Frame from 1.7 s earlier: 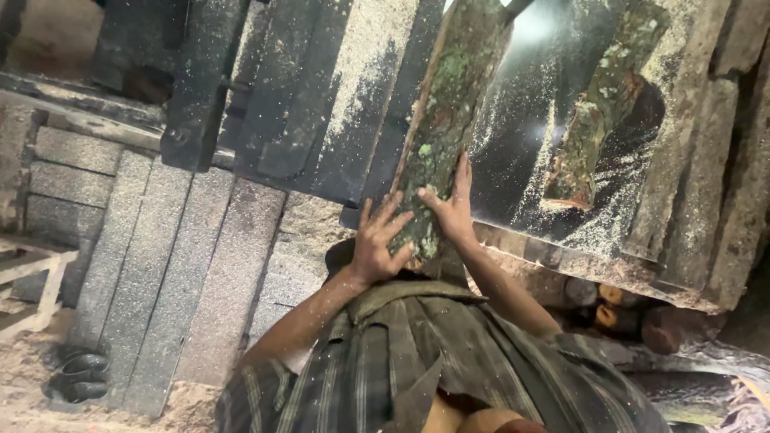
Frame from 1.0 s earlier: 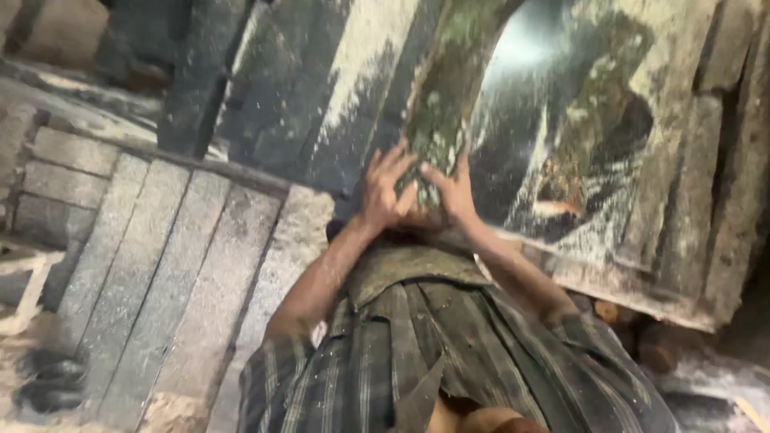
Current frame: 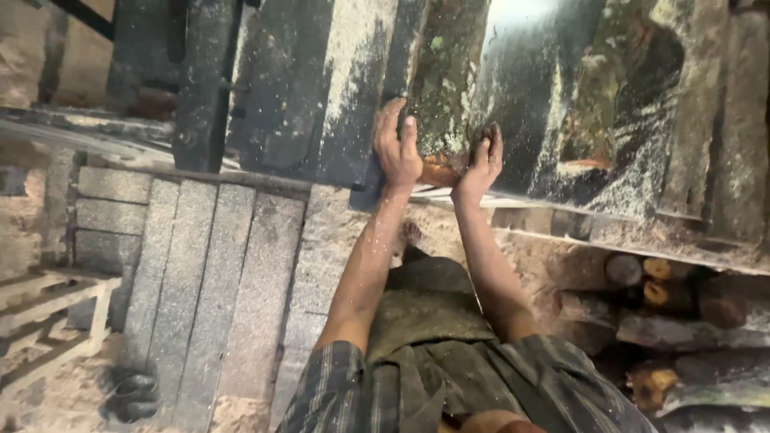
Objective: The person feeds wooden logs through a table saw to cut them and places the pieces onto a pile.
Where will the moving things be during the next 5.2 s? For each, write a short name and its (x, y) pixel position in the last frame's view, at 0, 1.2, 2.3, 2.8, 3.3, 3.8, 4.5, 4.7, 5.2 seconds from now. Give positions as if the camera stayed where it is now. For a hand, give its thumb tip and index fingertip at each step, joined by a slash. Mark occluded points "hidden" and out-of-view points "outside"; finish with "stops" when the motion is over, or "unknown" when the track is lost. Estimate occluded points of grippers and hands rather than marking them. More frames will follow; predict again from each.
thick mossy log piece: (448, 78) (435, 18) hidden hidden (596, 78) (596, 78) (611, 90) (611, 99) (591, 143)
crooked mossy log with a red knot: (598, 78) (592, 91) (436, 158) (433, 98) (431, 75) (432, 29) (447, 20) stops
narrow dark guide board: (395, 72) (395, 72) (395, 72) (395, 72) (395, 72) (395, 72) (395, 72) (378, 85) (387, 127)
left hand: (409, 117)/(403, 100) (390, 0)/outside (427, 286)/(406, 251) (419, 214)/(403, 181) (412, 198)/(401, 175) (416, 151)/(404, 130) (408, 181)/(387, 156) (384, 190)/(348, 164) (390, 249)/(364, 222)
right hand: (486, 140)/(495, 125) (556, 152)/(607, 140) (415, 273)/(444, 235) (432, 186)/(442, 166) (443, 194)/(456, 172) (454, 132)/(461, 114) (514, 72)/(556, 40) (558, 119)/(622, 87) (519, 190)/(573, 164)

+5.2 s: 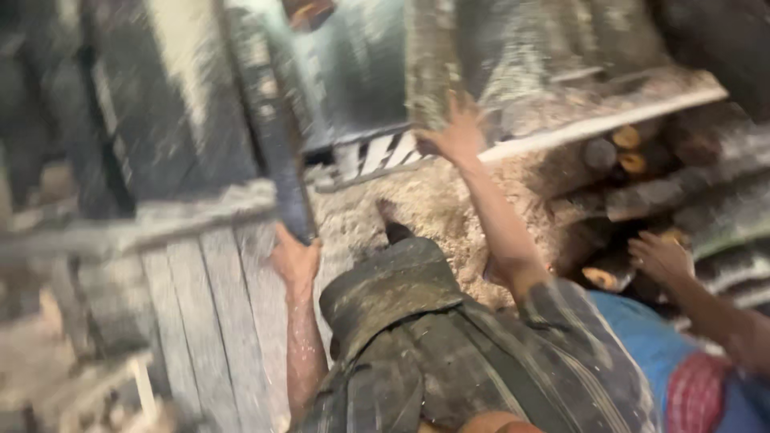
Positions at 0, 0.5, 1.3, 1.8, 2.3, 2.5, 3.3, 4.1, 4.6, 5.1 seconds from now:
thick mossy log piece: (436, 60) (402, 128) (287, 125) (297, 146) (256, 34) (256, 18) hidden hidden hidden hidden
long grey-brown log: hidden hidden hidden hidden hidden hidden hidden (698, 47) (581, 68) (533, 94)
narrow dark guide board: (274, 130) (316, 180) (261, 120) (258, 127) (241, 94) (233, 68) (253, 110) (326, 87) stops
left hand: (317, 239)/(282, 225) (336, 309)/(314, 294) (334, 248)/(313, 218) (331, 260)/(309, 218) (291, 134)/(252, 101) (282, 107)/(238, 73) (293, 210)/(272, 197) (432, 158)/(428, 141) (573, 140)/(575, 152) (507, 161)/(504, 154)
right hand: (414, 134)/(453, 86) (401, 233)/(430, 190) (328, 216)/(348, 167) (362, 254)/(354, 212) (314, 138)/(315, 96) (309, 106)/(323, 86) (577, 184)/(573, 186) (704, 181)/(760, 167) (675, 180)/(654, 162) (544, 186)/(577, 140)

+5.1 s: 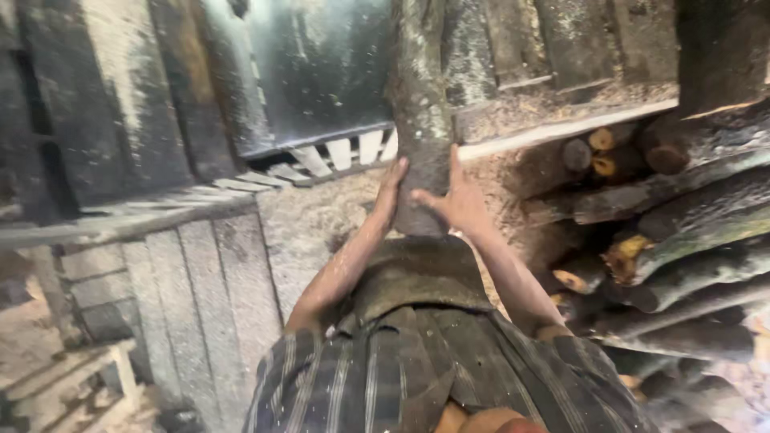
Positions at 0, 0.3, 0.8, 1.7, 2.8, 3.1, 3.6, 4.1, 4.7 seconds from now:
long grey-brown log: (421, 96) (378, 112) (381, 95) (309, 109) (292, 155) (296, 163) (297, 169) (290, 146) (269, 94)
left hand: (401, 164)/(410, 157) (339, 184)/(344, 165) (381, 202)/(344, 146) (321, 183)/(316, 167) (329, 273)/(334, 253) (330, 285)/(328, 260) (335, 294)/(335, 268) (330, 271)/(326, 247) (311, 221)/(311, 203)
right hand: (419, 192)/(462, 146) (362, 228)/(383, 181) (398, 164)/(380, 155) (340, 193)/(341, 184) (325, 299)/(348, 235) (329, 310)/(360, 243) (331, 322)/(360, 253) (326, 297)/(355, 230) (306, 246)/(334, 183)

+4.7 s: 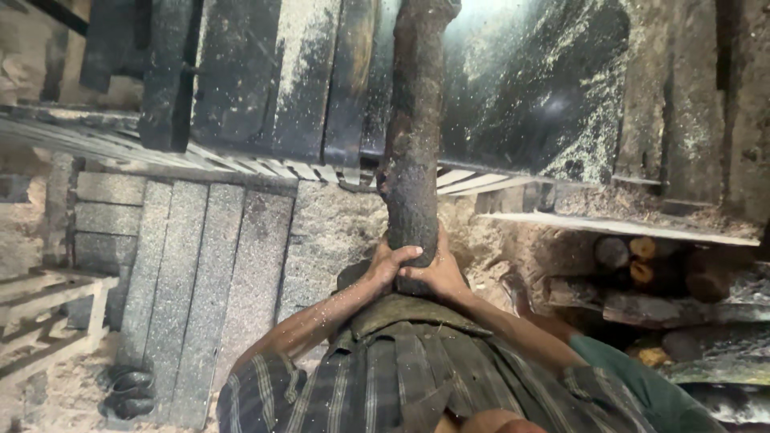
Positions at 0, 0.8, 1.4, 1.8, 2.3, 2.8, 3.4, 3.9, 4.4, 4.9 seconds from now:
long grey-brown log: (415, 120) (414, 70) (416, 18) (423, 20) outside outside (490, 86) (444, 189) (429, 249) (429, 291)
left hand: (415, 249)/(408, 228) (416, 192)/(413, 179) (419, 107)/(410, 113) (398, 78)/(398, 75) (396, 131)/(390, 119) (412, 218)/(409, 206) (479, 150)/(469, 149) (406, 294)/(415, 295) (401, 420)/(405, 400) outside/(412, 423)
right hand: (402, 271)/(439, 217) (403, 214)/(432, 160) (409, 124)/(442, 77) (411, 59)/(440, 16) (467, 18)/(484, 9) (527, 149)/(531, 141) (505, 150)/(505, 144) (438, 295)/(462, 266) (415, 403)/(457, 349) outside/(460, 378)

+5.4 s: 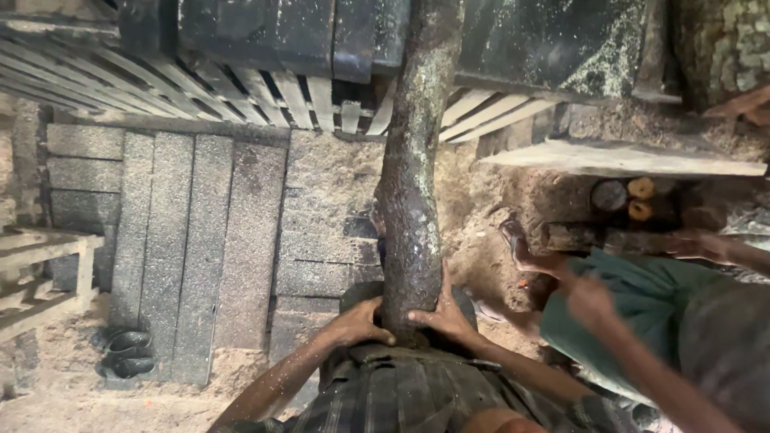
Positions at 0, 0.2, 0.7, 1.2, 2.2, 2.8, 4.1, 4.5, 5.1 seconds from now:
long grey-brown log: (413, 150) (408, 142) (396, 117) (395, 71) outside outside outside outside outside
thin hooked metal rod: hidden hidden outside outside outside outside outside (236, 25) (275, 45)
left hand: (392, 342)/(395, 300) (389, 339)/(394, 296) (378, 310)/(365, 248) (379, 271)/(366, 211) (386, 195)/(378, 142) (394, 123)/(389, 76) (257, 30)/(212, 1) (293, 181)/(274, 141) (293, 183)/(285, 167)
right hand: (409, 316)/(450, 259) (408, 308)/(446, 255) (395, 282)/(434, 233) (396, 240)/(433, 193) (395, 154)/(426, 107) (412, 73)/(442, 39) outside (325, 78)/(317, 83) (465, 57)/(473, 46)

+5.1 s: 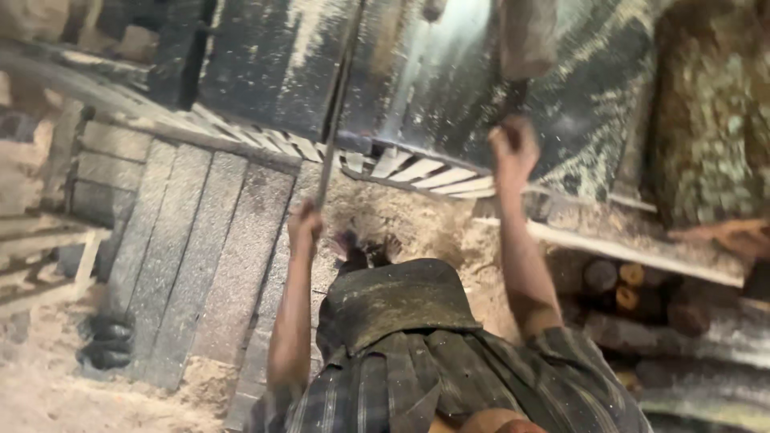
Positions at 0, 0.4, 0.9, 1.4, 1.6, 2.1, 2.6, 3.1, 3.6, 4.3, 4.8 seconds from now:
long grey-brown log: (527, 34) (512, 105) (442, 171) (419, 174) (411, 170) (416, 181) (411, 165) (387, 112) (381, 66) (427, 7) outside
thin hooked metal rod: (339, 102) (372, 79) (372, 79) (372, 79) (372, 79) (372, 79) (372, 79) (372, 79) (372, 79) (372, 79) hidden
left hand: (317, 214)/(311, 198) (309, 111)/(313, 111) (407, 282)/(407, 266) (390, 325)/(375, 283) (386, 311)/(378, 277) (388, 335)/(377, 294) (389, 332)/(379, 285) (368, 269)/(366, 234) (342, 233)/(339, 194) (391, 91)/(387, 67) (393, 96)/(388, 68)
right hand: (493, 132)/(500, 123) (492, 120)/(543, 76) (413, 242)/(455, 203) (389, 261)/(427, 222) (388, 247)/(425, 212) (391, 266)/(428, 225) (393, 264)/(424, 222) (387, 280)/(405, 214) (382, 224)/(402, 159) (425, 97)/(431, 87) (470, 158)/(485, 149)

